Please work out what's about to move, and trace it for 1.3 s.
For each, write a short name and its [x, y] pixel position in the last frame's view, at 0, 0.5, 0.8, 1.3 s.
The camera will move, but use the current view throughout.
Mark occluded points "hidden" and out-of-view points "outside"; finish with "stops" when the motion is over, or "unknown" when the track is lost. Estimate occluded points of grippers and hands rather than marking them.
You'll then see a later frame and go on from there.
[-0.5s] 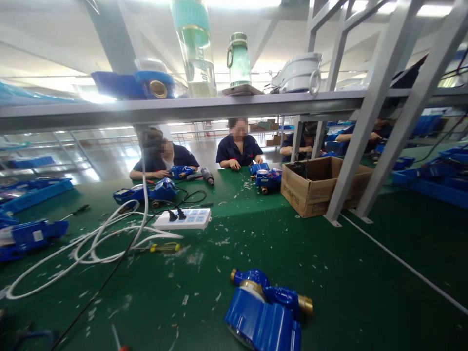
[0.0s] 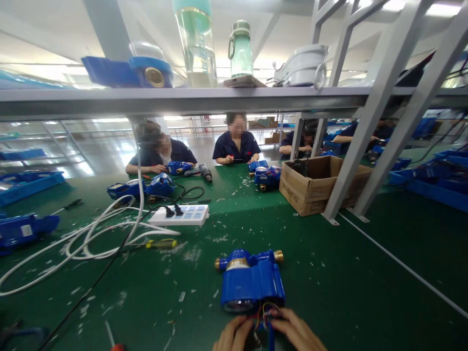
blue water meter body with brass fittings: [257, 294] [252, 274] stops
blue meter cover with LCD circuit board: hidden [261, 345] outside outside

